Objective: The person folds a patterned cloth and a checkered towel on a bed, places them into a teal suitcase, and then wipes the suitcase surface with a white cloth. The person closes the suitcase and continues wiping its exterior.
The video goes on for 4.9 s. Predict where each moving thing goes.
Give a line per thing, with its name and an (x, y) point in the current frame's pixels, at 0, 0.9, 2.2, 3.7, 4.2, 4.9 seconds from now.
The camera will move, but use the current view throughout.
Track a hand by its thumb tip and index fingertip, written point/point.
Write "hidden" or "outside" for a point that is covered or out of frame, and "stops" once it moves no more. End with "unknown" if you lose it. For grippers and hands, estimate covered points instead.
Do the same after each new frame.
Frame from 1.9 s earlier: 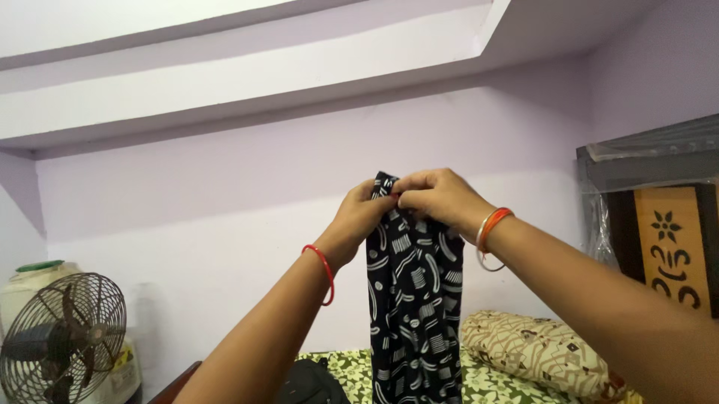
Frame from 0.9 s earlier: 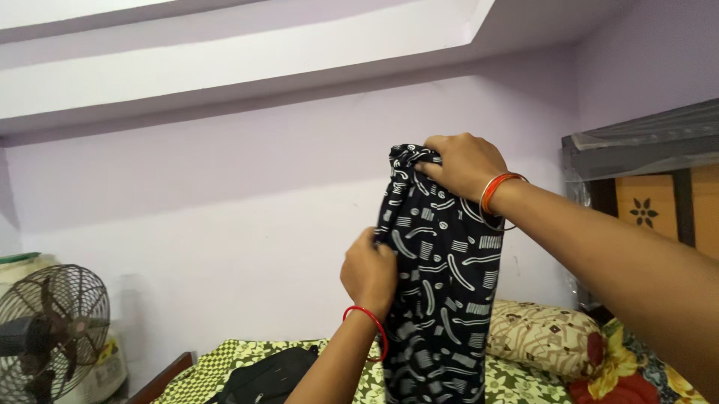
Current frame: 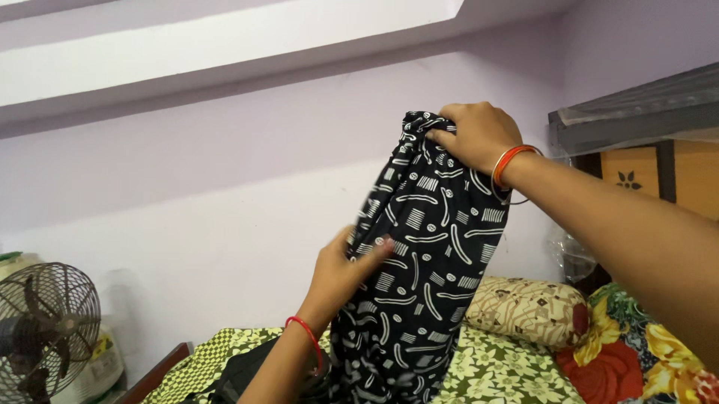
black and white patterned cloth: (410, 286) (206, 315) outside outside outside outside
left hand: (378, 251)/(373, 238) (71, 320)/(73, 310) outside outside outside outside
right hand: (428, 134)/(440, 122) (314, 209)/(332, 219) outside outside outside outside

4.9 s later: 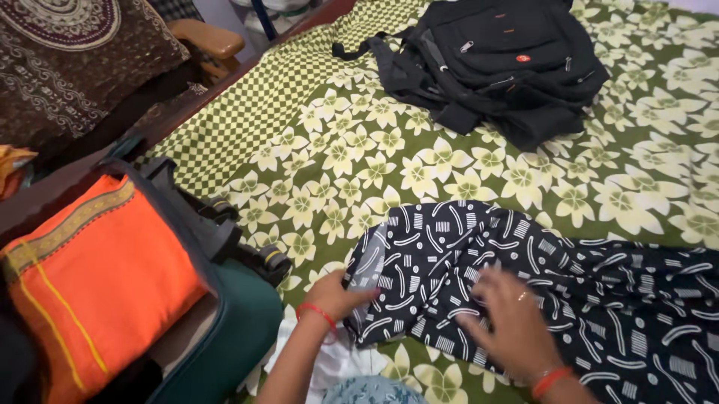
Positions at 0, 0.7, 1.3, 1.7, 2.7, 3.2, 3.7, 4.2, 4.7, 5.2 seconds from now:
black and white patterned cloth: (556, 297) (573, 319) (557, 285) (545, 297) (532, 315) (545, 315) (557, 308) (550, 316) (596, 348) outside
left hand: (376, 293)/(351, 281) (353, 253)/(343, 242) (384, 188)/(372, 165) (359, 279)/(350, 261) (374, 285)/(358, 274) (380, 285)/(383, 284) (379, 293)/(368, 283) (379, 295)/(378, 264) (403, 278)/(392, 249) (514, 289)/(501, 259)
right hand: (463, 313)/(478, 286) (481, 360)/(487, 311) (556, 331)/(552, 307) (477, 353)/(482, 329) (396, 282)/(391, 262) (413, 276)/(426, 265) (447, 241)/(455, 231) (390, 288)/(388, 274) (411, 292)/(413, 256) (521, 281)/(525, 250)

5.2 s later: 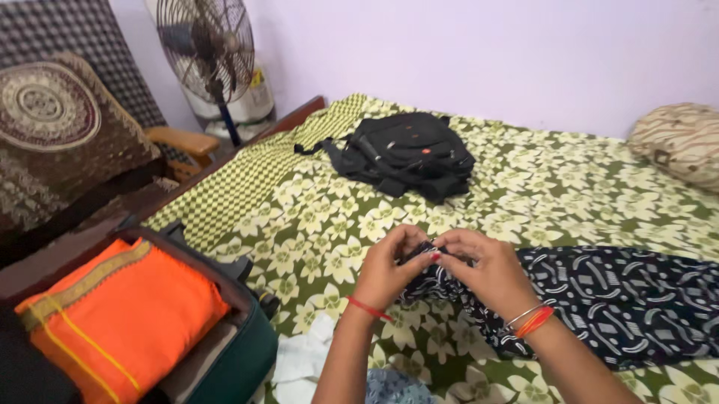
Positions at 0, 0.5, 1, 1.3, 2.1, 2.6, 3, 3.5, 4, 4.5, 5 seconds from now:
black and white patterned cloth: (573, 294) (598, 283) (632, 284) (593, 250) (509, 222) (505, 241) (615, 149) (604, 255) (534, 301) (505, 299) (513, 310)
left hand: (435, 256)/(427, 244) (567, 168)/(553, 160) (646, 99)/(676, 78) (608, 11)/outside (333, 0)/outside (327, 32)/(326, 18) (382, 26)/(379, 10) (348, 222)/(346, 218) (353, 300)/(338, 305) (356, 317)/(349, 302) (311, 329)/(312, 330)
right hand: (440, 258)/(440, 245) (575, 185)/(571, 189) (606, 204)/(620, 186) (571, 242)/(603, 246) (674, 251)/(662, 232) (716, 275)/(712, 268) outside outside (498, 322)/(504, 302) (454, 333)/(456, 315) (489, 392)/(475, 368)

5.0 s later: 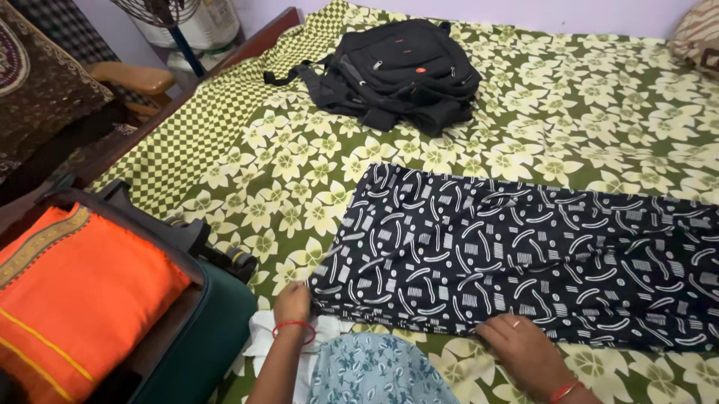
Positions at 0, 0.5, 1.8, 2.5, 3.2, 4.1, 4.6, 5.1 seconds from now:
black and white patterned cloth: (522, 258) (522, 276) (672, 291) (695, 303) (668, 277) (571, 288) (538, 262) (573, 290)
left hand: (305, 285)/(306, 285) (363, 269)/(335, 252) (563, 324)/(550, 284) (538, 221)/(520, 193) (496, 269)/(488, 235) (403, 229)/(395, 192) (498, 201)/(483, 156) (617, 341)/(614, 286)
right hand: (492, 348)/(478, 325) (458, 324)/(464, 307) (709, 301)/outside (628, 282)/(645, 262) (494, 312)/(521, 271) (436, 293)/(418, 279) (533, 280)/(520, 258) (645, 317)/(659, 304)

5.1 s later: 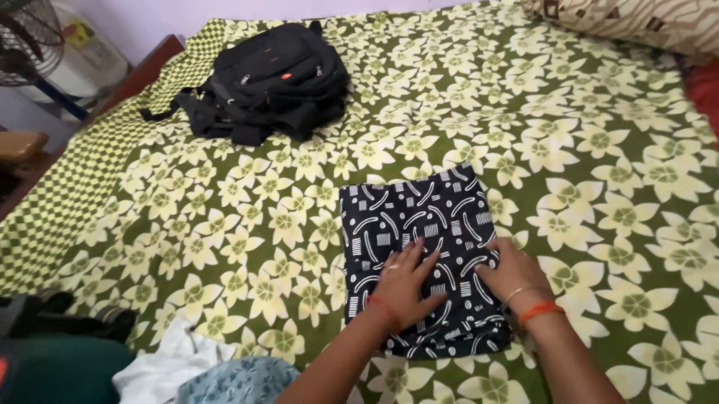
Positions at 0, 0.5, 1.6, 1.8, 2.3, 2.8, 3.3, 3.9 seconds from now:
black and white patterned cloth: (425, 258) (422, 257) (379, 294) (277, 281) outside outside outside outside
left hand: (446, 297)/(439, 248) (385, 302)/(346, 262) (319, 292)/(326, 260) (170, 325)/(191, 246) outside outside outside unknown
right hand: (481, 266)/(493, 250) (476, 256)/(501, 227) (425, 251)/(407, 253) (333, 225)/(317, 233) outside outside outside unknown

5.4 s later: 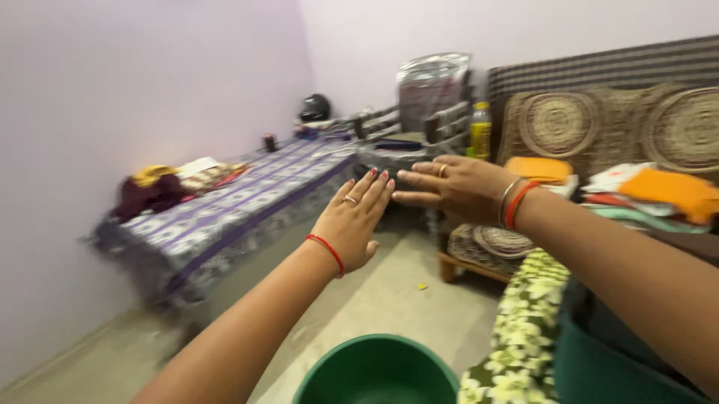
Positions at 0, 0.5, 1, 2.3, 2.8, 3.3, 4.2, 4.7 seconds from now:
left hand: (374, 247)/(387, 184) (315, 273)/(326, 205) (265, 291)/(272, 211) (197, 251)/(180, 198) (223, 231)/(215, 192) (164, 151)/(147, 130) (162, 167)/(147, 156) (161, 151)/(148, 145)
right hand: (436, 206)/(393, 190) (363, 233)/(331, 222) (306, 267)/(262, 253) (266, 204)/(229, 184) (267, 191)/(245, 174) (215, 136)/(218, 121) (196, 141)/(194, 135) (195, 131)/(195, 127)

